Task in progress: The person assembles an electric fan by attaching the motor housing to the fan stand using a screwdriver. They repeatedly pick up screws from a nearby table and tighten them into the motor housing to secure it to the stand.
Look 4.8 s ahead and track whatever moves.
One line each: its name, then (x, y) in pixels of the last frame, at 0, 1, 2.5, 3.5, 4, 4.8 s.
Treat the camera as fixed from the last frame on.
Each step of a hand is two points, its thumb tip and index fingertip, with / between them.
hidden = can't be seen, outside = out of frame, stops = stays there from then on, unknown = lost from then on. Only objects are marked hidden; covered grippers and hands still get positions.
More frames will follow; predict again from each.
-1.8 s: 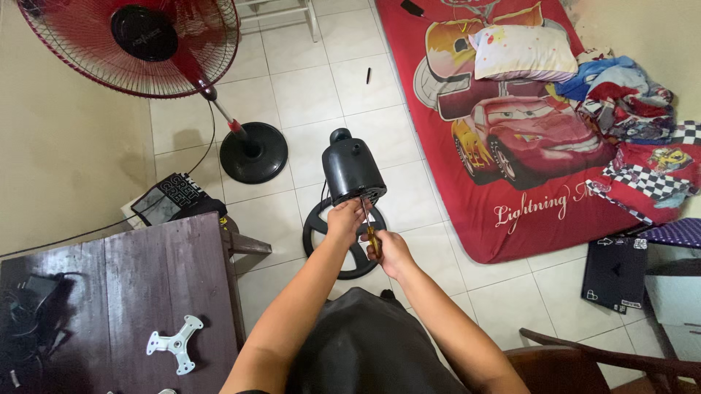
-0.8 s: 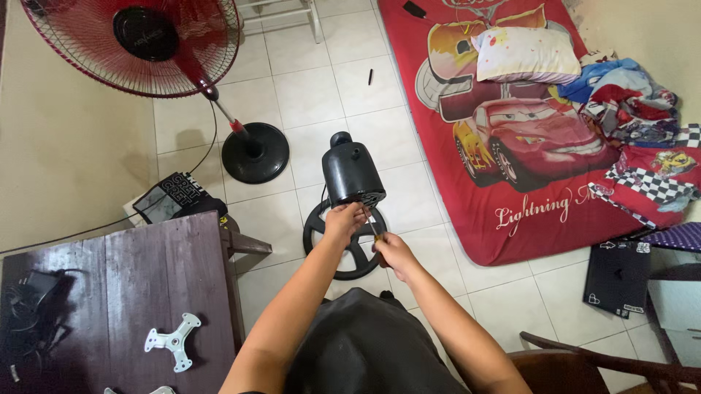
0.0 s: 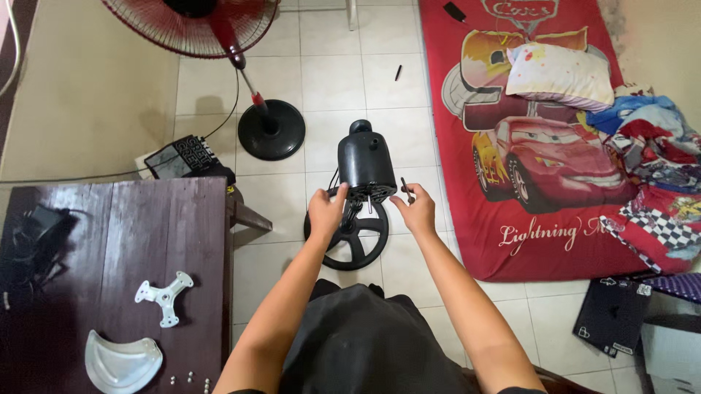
yellow-handled screwdriver: (410, 196) (414, 190) (415, 210) (395, 251) (396, 252) (387, 249)
left hand: (343, 186)/(330, 206) (360, 181)/(348, 198) (365, 221)/(367, 220) (364, 228)/(369, 222) (364, 228)/(370, 226) (371, 219)/(366, 216)
right hand: (391, 198)/(405, 192) (395, 190)/(404, 190) (410, 218)/(406, 214) (398, 258)/(392, 248) (399, 259)/(393, 249) (387, 254)/(387, 241)

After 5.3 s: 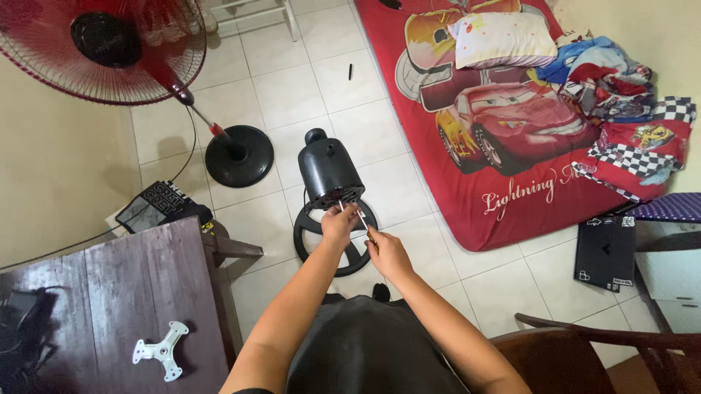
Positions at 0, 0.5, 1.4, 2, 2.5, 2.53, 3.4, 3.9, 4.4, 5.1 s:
right hand: (367, 242)/(368, 226) (365, 234)/(366, 220) (364, 232)/(366, 219) (360, 233)/(369, 228) (362, 229)/(361, 231) (360, 230)/(362, 230) (369, 226)/(363, 232) stops

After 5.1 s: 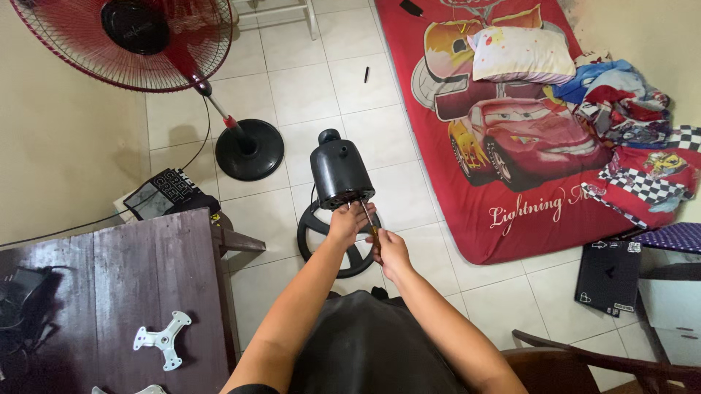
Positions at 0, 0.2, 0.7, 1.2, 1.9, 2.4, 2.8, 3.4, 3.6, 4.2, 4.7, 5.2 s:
left hand: (356, 203)/(364, 202) (356, 203)/(364, 202) (355, 204)/(363, 203) (354, 205)/(361, 207) (357, 204)/(366, 206) (356, 203)/(364, 204) (357, 205)/(365, 208) (358, 207)/(363, 209) (356, 204)/(361, 210) (353, 204)/(358, 216) (357, 215)/(357, 223) (356, 211)/(356, 222)
right hand: (379, 230)/(373, 235) (370, 235)/(375, 234) (369, 235)/(373, 235) (368, 238)/(373, 236) (376, 231)/(370, 235) (372, 230)/(375, 231) (366, 232)/(378, 229) (370, 229)/(377, 226) (370, 232)/(374, 221) (372, 225)/(370, 218) (370, 225)/(367, 220) (371, 225)/(369, 214)

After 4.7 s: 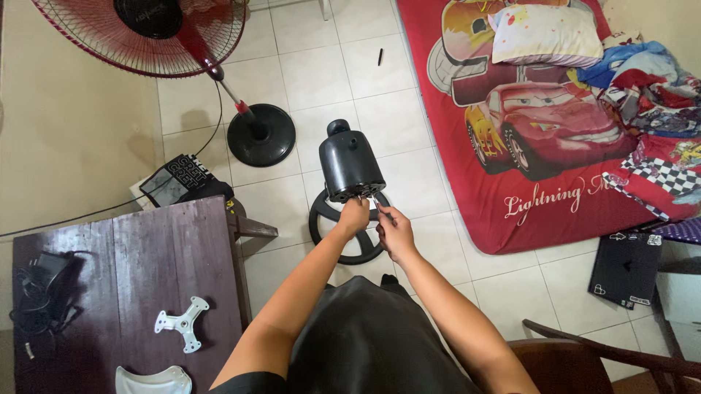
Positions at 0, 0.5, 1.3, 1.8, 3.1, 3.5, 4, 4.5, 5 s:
yellow-handled screwdriver: (387, 216) (386, 216) (392, 223) (330, 285) outside outside (276, 350) (342, 302) (336, 303)
small silver screw: hidden hidden hidden hidden outside outside (260, 372) (313, 287) (327, 260)
left hand: (366, 204)/(366, 212) (365, 201)/(365, 211) (367, 202)/(363, 212) (310, 311)/(310, 313) outside outside (264, 374)/(259, 373) (311, 289)/(309, 284) (321, 256)/(326, 253)
right hand: (379, 215)/(376, 210) (380, 215)/(378, 204) (385, 223)/(383, 217) (330, 294)/(329, 289) outside outside (272, 366)/(275, 359) (344, 311)/(332, 303) (330, 315)/(335, 293)

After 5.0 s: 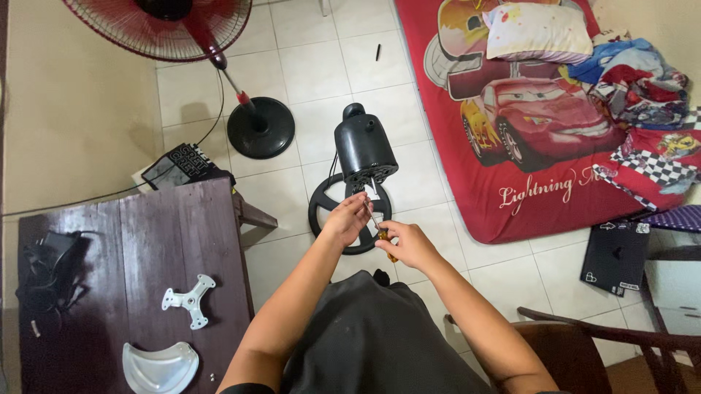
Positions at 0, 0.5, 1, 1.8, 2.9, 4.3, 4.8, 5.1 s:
yellow-handled screwdriver: (382, 234) (382, 225) (387, 222) (381, 205) stops
small silver screw: (366, 201) (366, 192) (371, 190) (369, 177) (369, 178) hidden hidden hidden
left hand: (360, 197)/(364, 195) (362, 189)/(365, 191) (365, 188)/(370, 190) (364, 176)/(369, 177) (365, 177)/(365, 181) (363, 174)/(364, 177) (364, 180)/(365, 182) (369, 182)/(372, 180)
right hand: (377, 244)/(380, 226) (377, 234)/(380, 219) (381, 229)/(384, 215) (374, 210)/(378, 199) (373, 208)/(377, 201) (383, 200)/(378, 202) stops

